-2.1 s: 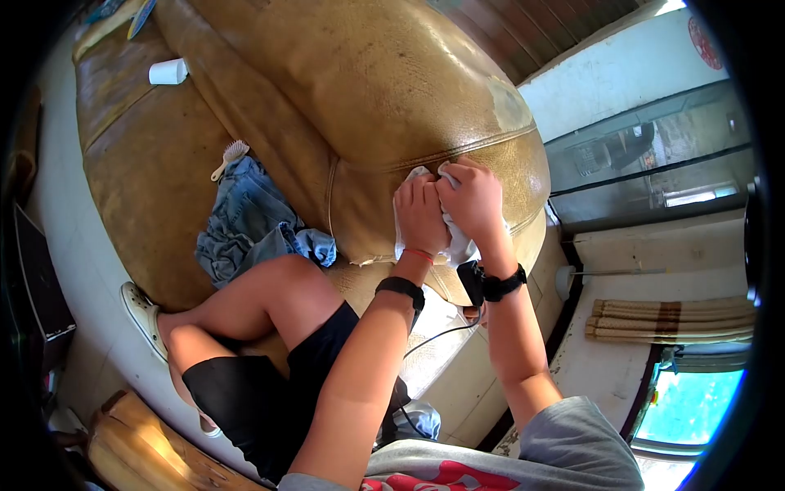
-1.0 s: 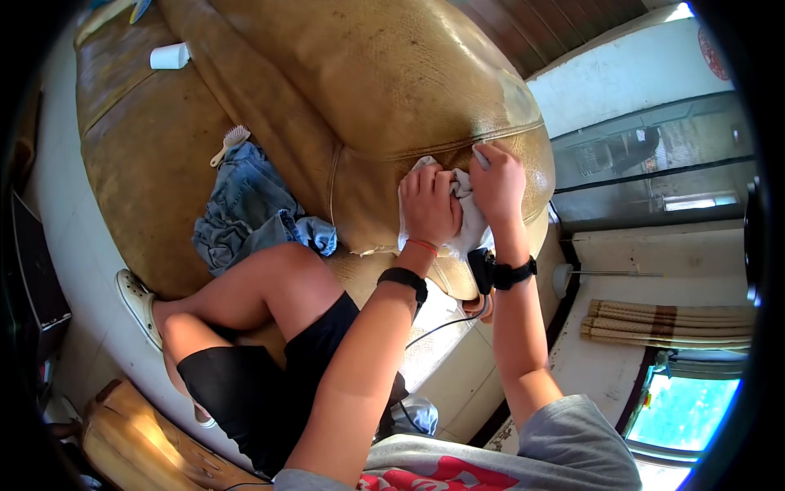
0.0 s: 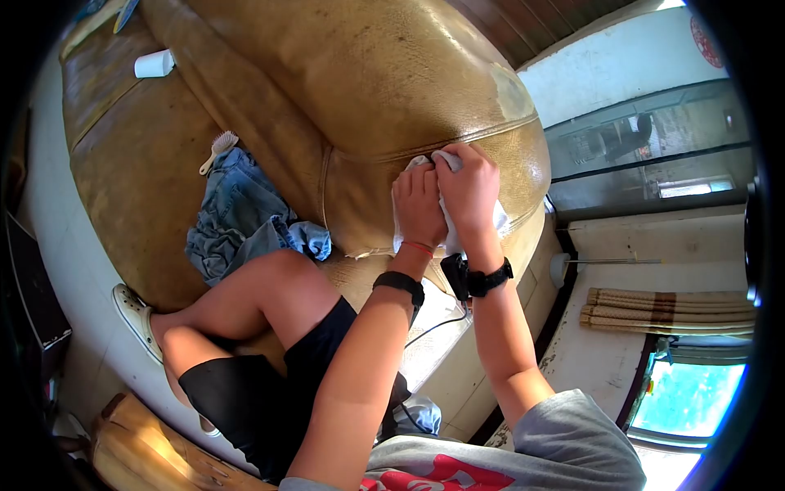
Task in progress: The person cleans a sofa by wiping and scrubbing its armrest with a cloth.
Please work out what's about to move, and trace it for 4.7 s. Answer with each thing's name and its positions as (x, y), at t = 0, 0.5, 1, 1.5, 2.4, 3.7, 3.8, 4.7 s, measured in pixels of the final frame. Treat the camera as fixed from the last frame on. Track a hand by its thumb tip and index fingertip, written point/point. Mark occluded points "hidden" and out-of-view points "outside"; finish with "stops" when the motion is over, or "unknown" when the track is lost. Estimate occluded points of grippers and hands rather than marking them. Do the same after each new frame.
white cloth: (449, 226) (450, 222) (470, 201) (464, 205) (459, 211) (464, 229) (464, 232) (485, 266)
left hand: (440, 186)/(438, 171) (443, 187)/(440, 173) (444, 194)/(444, 177) (444, 192)/(444, 177) (442, 193)/(444, 174) (443, 192)/(446, 179) (444, 197)/(449, 185) (509, 279)/(519, 265)
right hand: (438, 155)/(445, 152) (448, 151)/(457, 151) (502, 135)/(507, 135) (484, 140)/(491, 138) (472, 149)/(476, 140) (501, 197)/(504, 194) (501, 216)/(504, 214) (525, 277)/(535, 269)

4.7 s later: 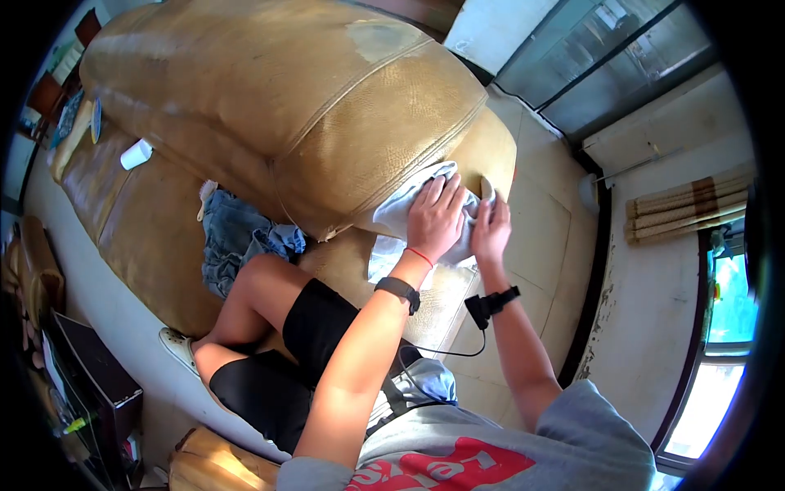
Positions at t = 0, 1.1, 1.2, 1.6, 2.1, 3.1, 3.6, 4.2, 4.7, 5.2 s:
white cloth: (432, 204) (439, 211) (441, 212) (439, 219) (460, 240) (451, 226) (463, 240) (461, 241) (466, 237) (451, 216)
left hand: (458, 207)/(462, 188) (446, 221)/(453, 206) (447, 220)/(454, 208) (458, 238)/(462, 226) (481, 259)/(484, 253) (476, 242)/(477, 236) (493, 259)/(498, 248) (485, 258)/(495, 248) (479, 251)/(487, 242) (440, 224)/(452, 208)
right hand: (488, 200)/(500, 189) (450, 236)/(473, 201) (453, 233)/(473, 202) (473, 245)/(479, 220) (483, 263)/(493, 253) (480, 252)/(492, 243) (475, 257)/(485, 247) (467, 264)/(475, 260) (474, 259)/(478, 261) (454, 242)/(467, 237)

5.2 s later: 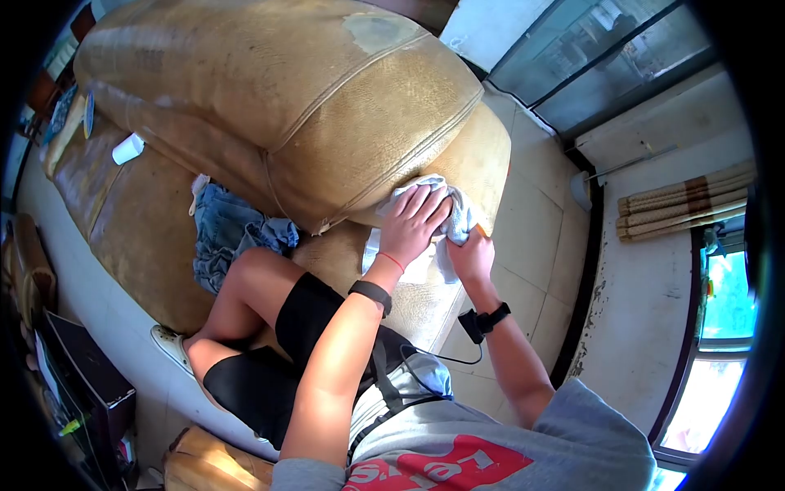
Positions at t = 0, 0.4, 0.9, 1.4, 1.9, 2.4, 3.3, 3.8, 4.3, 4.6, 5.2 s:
white cloth: (446, 209) (455, 224) (475, 236) (459, 222) (453, 209) (448, 204) stops
left hand: (436, 216)/(448, 200) (451, 232)/(466, 215) (475, 248)/(486, 234) (462, 237)/(473, 221) (446, 218)/(456, 204) (431, 212)/(442, 194) (428, 208)/(433, 202) stops
right hand: (449, 235)/(462, 230) (462, 260)/(472, 251) (493, 275)/(509, 262) (456, 248)/(494, 234) (456, 235)/(476, 205) (438, 220)/(469, 183) stops

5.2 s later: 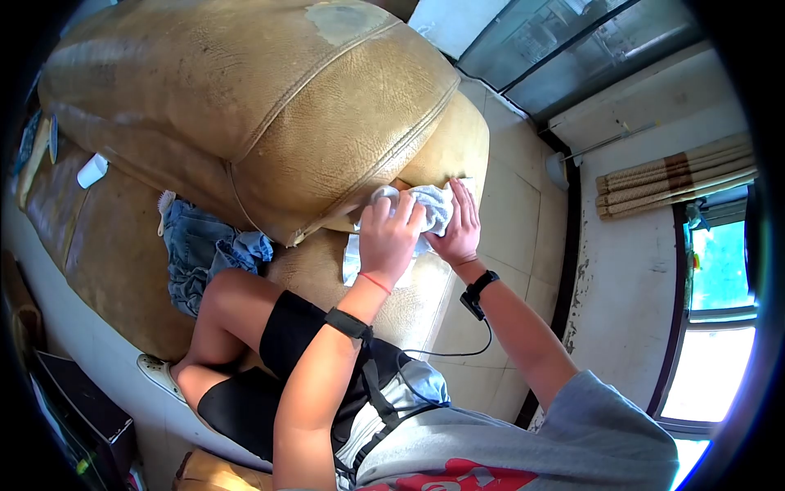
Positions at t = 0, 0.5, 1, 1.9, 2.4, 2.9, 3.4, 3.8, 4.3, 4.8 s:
white cloth: (428, 207) (425, 209) (425, 204) (434, 210) (435, 223) (432, 224) (442, 225) (433, 215) (421, 206) (421, 207)
left hand: (411, 218)/(414, 208) (414, 227)/(418, 208) (438, 227)/(446, 206) (444, 226)/(456, 209) (449, 233)/(465, 219) (454, 241)/(465, 223) (456, 243)/(467, 226) (429, 231)/(442, 212) (419, 223)/(431, 203) (419, 224)/(430, 204)
right hand: (423, 220)/(451, 184) (427, 219)/(451, 186) (431, 223)/(455, 195) (440, 236)/(470, 216) (446, 248)/(475, 233) (444, 245)/(473, 236) (457, 254)/(471, 238) (433, 236)/(470, 208) (418, 219)/(463, 180) (433, 219)/(462, 184)

